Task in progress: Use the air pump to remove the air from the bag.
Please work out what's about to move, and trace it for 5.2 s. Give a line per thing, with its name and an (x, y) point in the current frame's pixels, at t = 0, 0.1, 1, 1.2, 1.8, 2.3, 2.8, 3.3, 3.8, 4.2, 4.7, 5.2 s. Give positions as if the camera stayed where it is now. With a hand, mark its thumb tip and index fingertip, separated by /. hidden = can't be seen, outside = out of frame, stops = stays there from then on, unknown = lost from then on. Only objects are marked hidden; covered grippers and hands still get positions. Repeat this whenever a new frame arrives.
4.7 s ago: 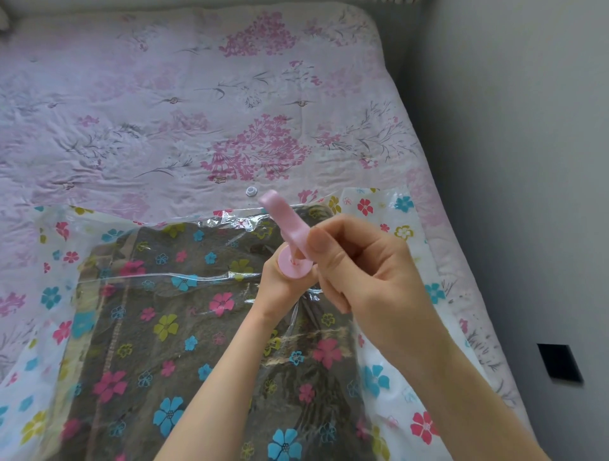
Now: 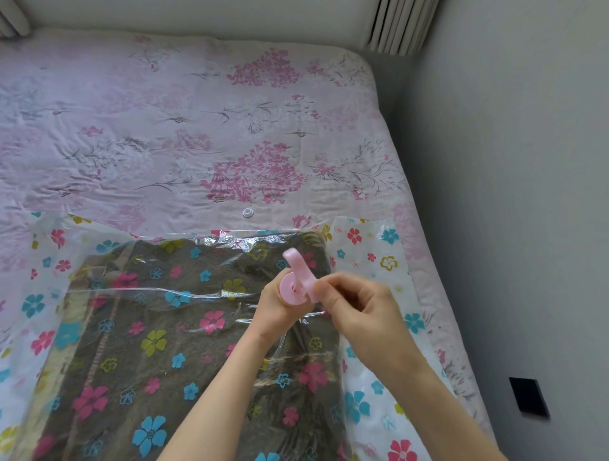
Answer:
right hand: (312, 282)/(303, 298) (326, 280)/(316, 301) (321, 288)/(309, 302) (305, 288)/(297, 298) (302, 294)/(293, 306) (304, 295)/(294, 303) (307, 296)/(297, 304) (310, 297)/(297, 302) (313, 299)/(300, 301) (301, 297)/(292, 303) (306, 299)/(296, 303) (308, 308)/(295, 308)

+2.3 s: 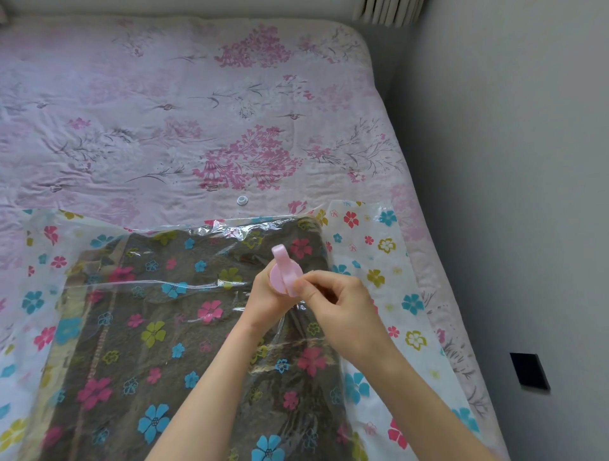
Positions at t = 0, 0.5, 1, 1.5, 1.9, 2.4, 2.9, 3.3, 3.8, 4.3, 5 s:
right hand: (293, 282)/(283, 291) (296, 283)/(286, 291) (298, 285)/(285, 290) (299, 287)/(287, 289) (291, 285)/(282, 291) (295, 287)/(285, 291) (296, 296)/(284, 296) (295, 296)/(286, 302) (295, 295)/(285, 301) (298, 301)/(286, 303) (301, 304)/(289, 316)

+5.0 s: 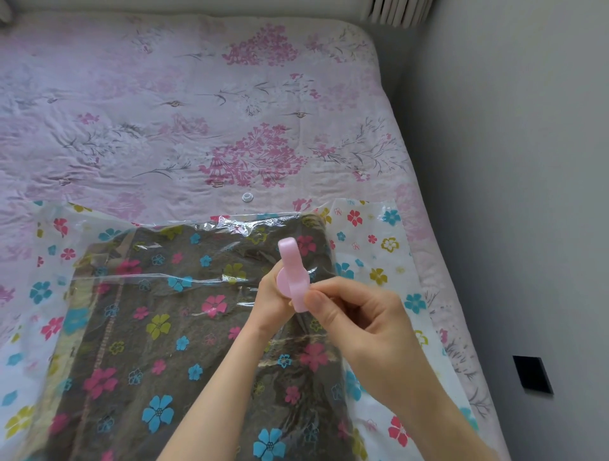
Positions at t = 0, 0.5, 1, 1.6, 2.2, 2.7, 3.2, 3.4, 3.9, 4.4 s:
left hand: (317, 283)/(301, 284) (314, 287)/(301, 279) (310, 279)/(302, 286) (312, 289)/(303, 279) (313, 281)/(299, 279) (310, 278)/(303, 272) (304, 285)/(302, 277) (313, 278)/(304, 281) (311, 282)/(303, 278) (309, 282)/(302, 280)
right hand: (306, 295)/(294, 306) (303, 295)/(292, 300) (294, 293)/(282, 300) (296, 292)/(286, 292) (293, 289)/(285, 293) (289, 293)/(280, 297) (289, 294)/(278, 308) (293, 288)/(287, 300) (292, 292)/(284, 299) (291, 296)/(284, 300)

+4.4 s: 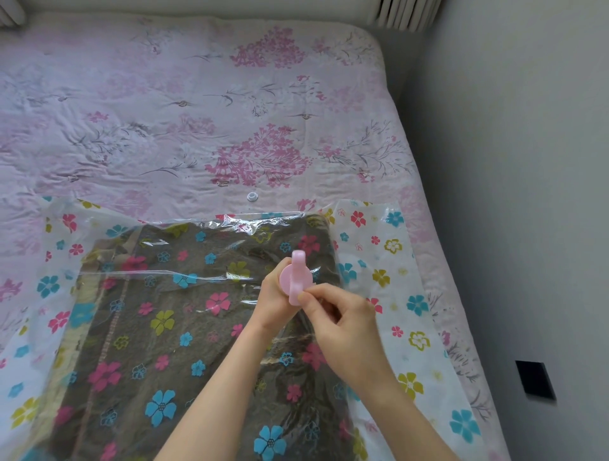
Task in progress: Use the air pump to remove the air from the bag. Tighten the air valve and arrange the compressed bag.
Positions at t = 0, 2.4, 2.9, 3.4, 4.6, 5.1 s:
pink hand air pump: (296, 279) (307, 273) (306, 284) (329, 244) (269, 180) (280, 184)
right hand: (298, 293)/(291, 297) (295, 270)/(312, 254) (313, 286)/(313, 264) (340, 255)/(338, 228) (265, 193)/(267, 177) (240, 193)/(243, 187)

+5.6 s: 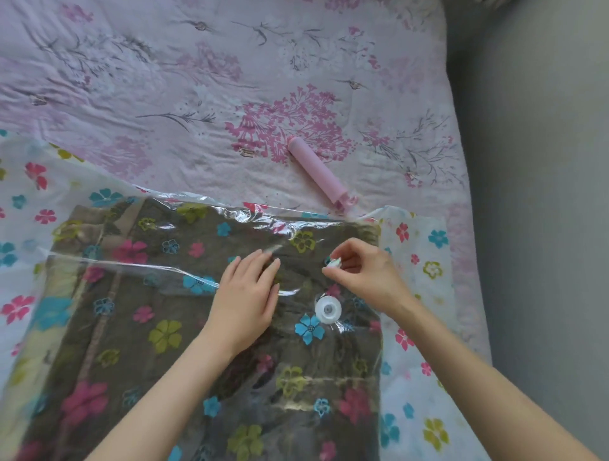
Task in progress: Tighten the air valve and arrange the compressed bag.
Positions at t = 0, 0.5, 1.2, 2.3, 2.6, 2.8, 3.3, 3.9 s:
small white valve cap: (334, 263) (325, 309) (324, 311) (326, 308) (321, 312) (320, 311) (321, 310) (326, 313)
left hand: (274, 285)/(273, 266) (279, 367)/(277, 336) (275, 377)/(272, 346) (272, 376)/(272, 346) (273, 376)/(273, 346) (272, 377)/(272, 347) (268, 379)/(271, 346) (191, 343)/(191, 320)
right hand: (323, 269)/(332, 260) (325, 321)/(332, 312) (316, 319)/(343, 318) (348, 332)/(344, 324) (352, 331)/(334, 321) (345, 339)/(335, 324) (332, 320)/(334, 315) (270, 268)/(283, 212)

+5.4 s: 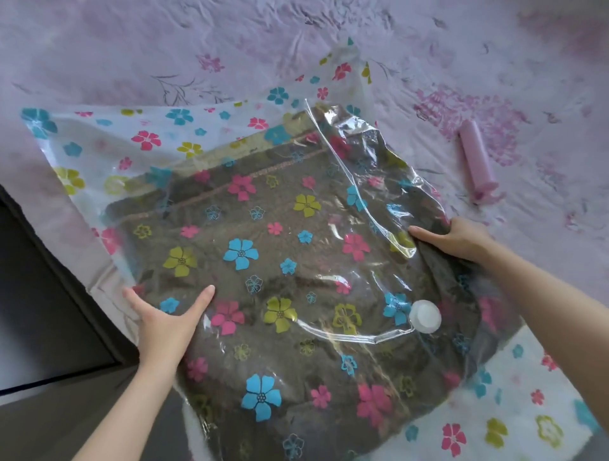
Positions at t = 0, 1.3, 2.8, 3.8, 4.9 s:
small white valve cap: (425, 317) outside outside outside outside
floral vacuum bag with dark blanket: (309, 280) (437, 336) outside outside outside
left hand: (213, 288)/(129, 285) (250, 387)/(229, 386) unknown
right hand: (409, 227)/(444, 245) outside unknown

